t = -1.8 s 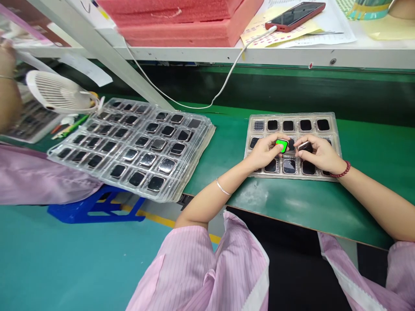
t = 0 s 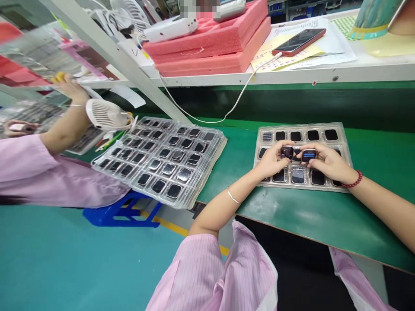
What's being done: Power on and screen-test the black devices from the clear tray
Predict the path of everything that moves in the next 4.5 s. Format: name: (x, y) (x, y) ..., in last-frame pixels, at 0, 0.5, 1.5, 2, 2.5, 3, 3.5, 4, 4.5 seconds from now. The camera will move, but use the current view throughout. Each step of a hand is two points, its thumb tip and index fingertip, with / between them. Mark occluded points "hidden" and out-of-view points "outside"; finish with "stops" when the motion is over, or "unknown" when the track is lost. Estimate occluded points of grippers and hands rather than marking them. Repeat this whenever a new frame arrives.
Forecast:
black square smartwatch body: (287, 153) (287, 152) (285, 150) (284, 151) (285, 151) (287, 145) (284, 144) (290, 153) (289, 154)
black square smartwatch body: (309, 155) (309, 156) (309, 155) (309, 155) (309, 154) (318, 143) (318, 143) (314, 156) (312, 157)
left hand: (291, 161)/(294, 145) (291, 163)/(292, 141) (289, 159)/(289, 141) (292, 157)/(289, 140) (291, 160)/(290, 142) (293, 151)/(290, 140) (289, 146)/(289, 139) (293, 156)/(296, 145) (292, 160)/(295, 147)
right hand: (307, 164)/(299, 152) (306, 162)/(299, 152) (306, 163)/(298, 149) (306, 165)/(298, 146) (304, 165)/(298, 144) (320, 140)/(304, 143) (315, 150)/(311, 139) (305, 162)/(304, 152) (306, 164)/(303, 153)

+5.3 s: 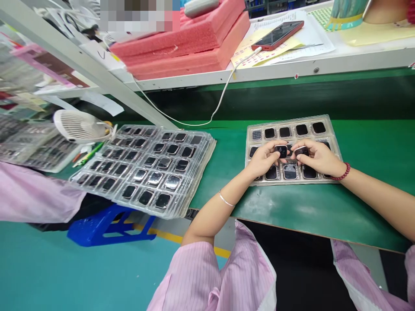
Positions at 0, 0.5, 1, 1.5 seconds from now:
left hand: (283, 154)/(286, 144) (286, 155)/(286, 150) (286, 158)/(286, 146) (279, 162)/(286, 143)

